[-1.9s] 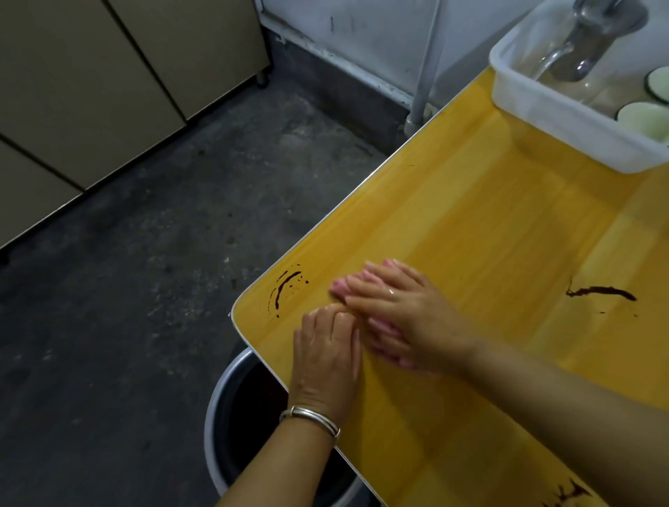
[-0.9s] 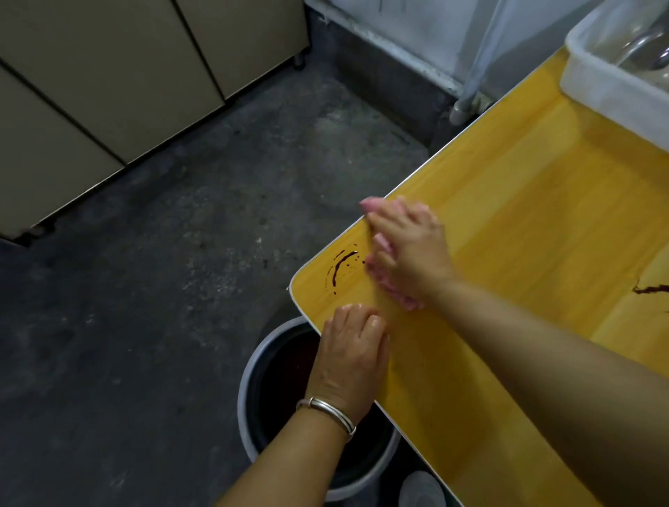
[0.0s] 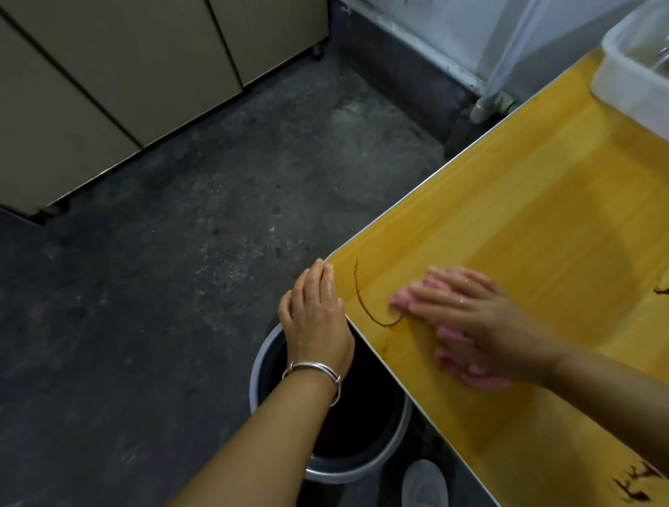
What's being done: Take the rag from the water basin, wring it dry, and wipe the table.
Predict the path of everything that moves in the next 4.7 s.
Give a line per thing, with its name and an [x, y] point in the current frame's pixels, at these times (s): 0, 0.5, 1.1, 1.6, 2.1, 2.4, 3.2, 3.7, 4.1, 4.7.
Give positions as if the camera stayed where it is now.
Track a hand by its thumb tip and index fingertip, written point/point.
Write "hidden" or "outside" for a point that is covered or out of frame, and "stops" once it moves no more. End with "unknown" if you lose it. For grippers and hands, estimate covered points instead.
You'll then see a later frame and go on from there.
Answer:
pink rag: [450, 329] [430, 359] [451, 381] [422, 372] [374, 294] [415, 309] [460, 375] [531, 351] [589, 331] [652, 357]
left hand: [338, 302]/[329, 264] [318, 304]/[323, 255] [327, 306]/[325, 258] [333, 312]/[328, 260] [336, 302]/[333, 262] [332, 305]/[332, 260] [440, 299]/[448, 266] [502, 286]/[504, 253] [519, 287]/[543, 266] [581, 320]/[618, 309]
right hand: [433, 328]/[405, 293] [421, 386]/[385, 354] [441, 407]/[408, 369] [414, 408]/[386, 365] [357, 294]/[340, 268] [403, 296]/[385, 272] [444, 382]/[432, 345] [525, 343]/[509, 307] [606, 311]/[593, 283] outside

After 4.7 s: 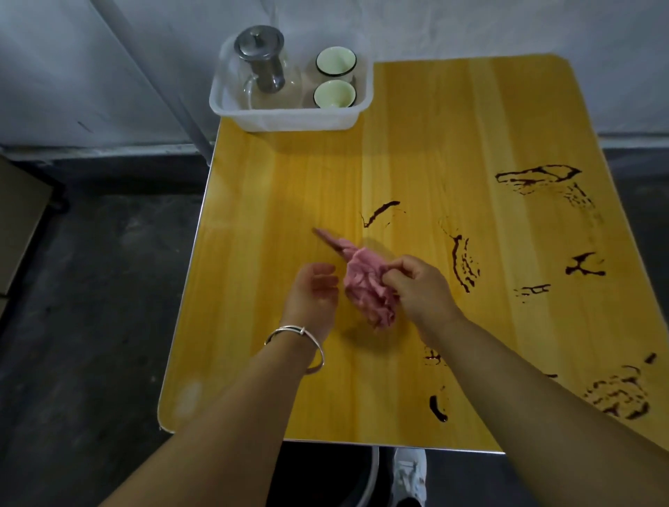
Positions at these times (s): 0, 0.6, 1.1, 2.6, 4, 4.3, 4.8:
pink rag: [368, 284] [373, 257] [369, 248] [330, 265] [340, 297] [354, 289] [374, 214]
left hand: [329, 294]/[337, 271] [354, 260]/[369, 244] [340, 243]/[348, 228] [286, 258]/[292, 230] [277, 288]/[289, 274] [283, 281]/[297, 269] [302, 248]/[299, 226]
right hand: [382, 274]/[376, 276] [390, 241]/[382, 250] [385, 227]/[365, 228] [381, 220]/[382, 207] [321, 277]/[356, 266] [322, 280]/[369, 269] [350, 200]/[395, 168]

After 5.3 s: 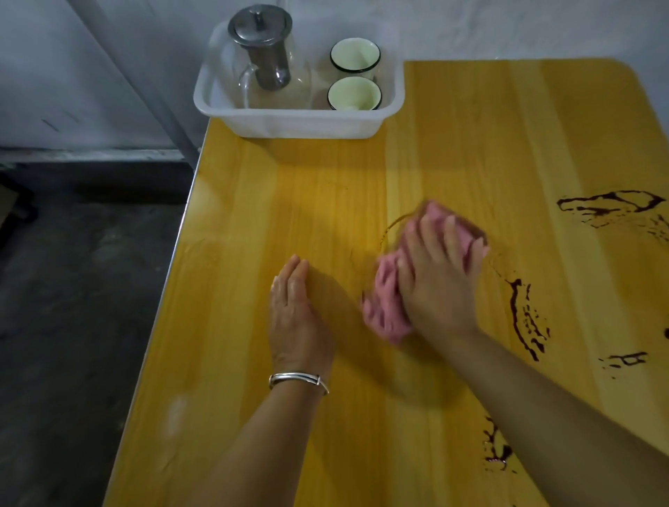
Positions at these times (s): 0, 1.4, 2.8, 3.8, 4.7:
pink rag: [418, 272] [312, 226] [320, 372] [197, 494] [365, 446]
left hand: [295, 301]/[301, 260] [294, 302]/[288, 253] [230, 400]/[232, 336] [153, 429]/[185, 383] [351, 390]/[322, 359]
right hand: [399, 250]/[409, 218] [288, 220]/[289, 189] [315, 378]/[295, 341] outside/[170, 451] [388, 396]/[396, 348]

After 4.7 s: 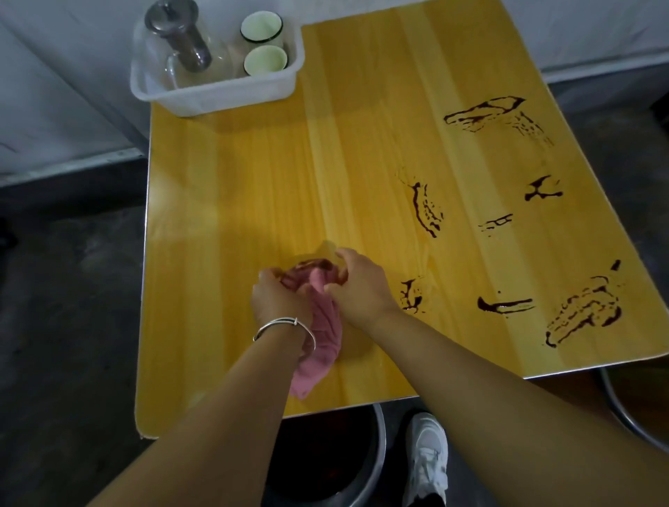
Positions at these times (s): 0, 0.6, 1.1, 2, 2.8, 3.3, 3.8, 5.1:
pink rag: [319, 319] [367, 261] [371, 238] [381, 244] [405, 202] [383, 270] [383, 315] [344, 397]
left hand: [302, 283]/[279, 269] [331, 250]/[336, 230] [311, 264]/[316, 234] [322, 248]/[328, 228] [316, 254]/[321, 235] [281, 300]/[292, 275] [247, 345]/[264, 319] [286, 405]/[298, 378]
right hand: [326, 277]/[331, 248] [409, 213]/[399, 206] [343, 240]/[361, 197] [361, 239]/[382, 220] [389, 197]/[389, 167] [369, 264]/[370, 230] [368, 314]/[373, 275] [330, 411]/[327, 380]

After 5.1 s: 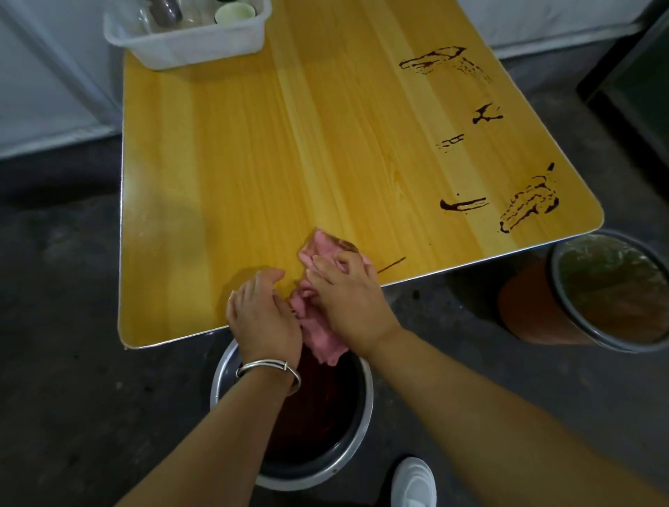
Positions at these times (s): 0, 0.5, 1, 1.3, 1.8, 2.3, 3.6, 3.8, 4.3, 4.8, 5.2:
pink rag: [324, 295] [335, 293] [304, 316] [296, 384] [302, 405] [300, 392] [299, 366] [295, 369] [292, 374] stops
left hand: [270, 296]/[280, 275] [290, 282]/[297, 255] [269, 284]/[287, 261] [244, 324]/[266, 305] [270, 378]/[283, 352] [295, 379]/[290, 367] [288, 372]/[288, 370] [292, 375]/[283, 359] [279, 358]/[288, 361] [283, 361]/[293, 357] [284, 368]/[291, 365]
right hand: [312, 305]/[308, 283] [323, 280]/[315, 262] [290, 298]/[281, 277] [285, 373]/[276, 366] [293, 378]/[281, 362] [293, 372]/[282, 356] [305, 360]/[303, 338] [305, 363]/[305, 359] [287, 369]/[286, 356] [283, 354]/[292, 357] [292, 367]/[294, 355]

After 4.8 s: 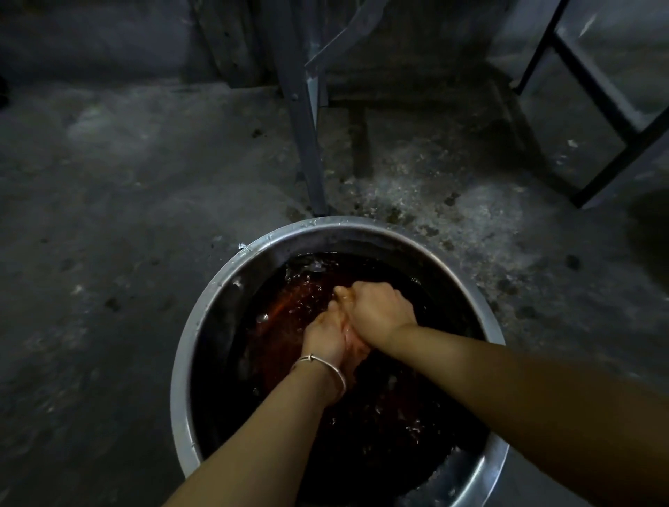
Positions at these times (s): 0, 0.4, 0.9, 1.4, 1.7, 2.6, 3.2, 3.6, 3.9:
pink rag: [351, 340] [348, 340] [354, 351] [327, 337] [348, 340] [356, 335] [330, 342] [339, 340] [344, 326]
left hand: [332, 301]/[348, 305] [329, 317]/[342, 318] [334, 311]/[369, 325] [291, 321]/[310, 327] [322, 306]/[343, 313] [329, 303]/[350, 320] [322, 306]/[339, 317] [306, 311]/[300, 301] [320, 300]/[346, 357]
right hand: [337, 282]/[348, 300] [344, 319]/[350, 304] [339, 288]/[350, 300] [302, 327]/[306, 328] [348, 283]/[356, 295] [358, 279]/[369, 298] [323, 296]/[330, 310] [365, 345]/[350, 309] [349, 308]/[341, 283]

